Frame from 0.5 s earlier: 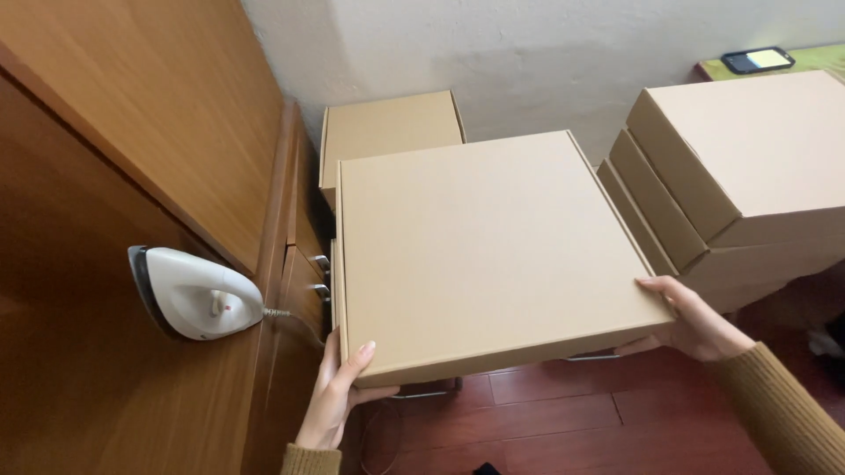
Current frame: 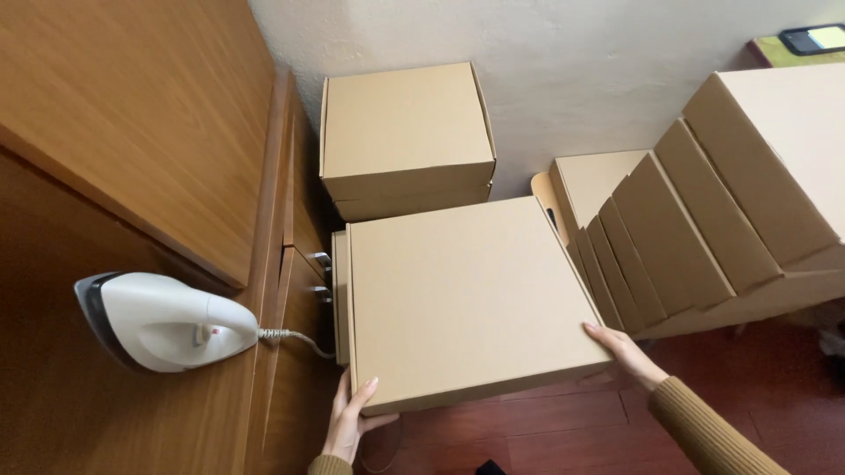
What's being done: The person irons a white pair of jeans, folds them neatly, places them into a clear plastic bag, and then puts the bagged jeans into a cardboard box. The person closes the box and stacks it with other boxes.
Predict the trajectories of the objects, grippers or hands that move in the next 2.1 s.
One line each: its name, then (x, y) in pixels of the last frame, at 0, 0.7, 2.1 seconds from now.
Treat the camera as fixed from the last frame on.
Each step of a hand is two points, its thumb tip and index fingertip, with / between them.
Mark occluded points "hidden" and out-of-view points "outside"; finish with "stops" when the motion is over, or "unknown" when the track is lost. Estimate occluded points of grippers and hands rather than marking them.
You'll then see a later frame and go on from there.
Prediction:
closed brown cardboard box: (471, 303) (415, 290) (405, 270)
left hand: (375, 382)/(362, 360) (341, 362)/(334, 353) (339, 345)/(335, 350)
right hand: (590, 325)/(584, 321) (515, 309)/(509, 320) (488, 286)/(504, 287)

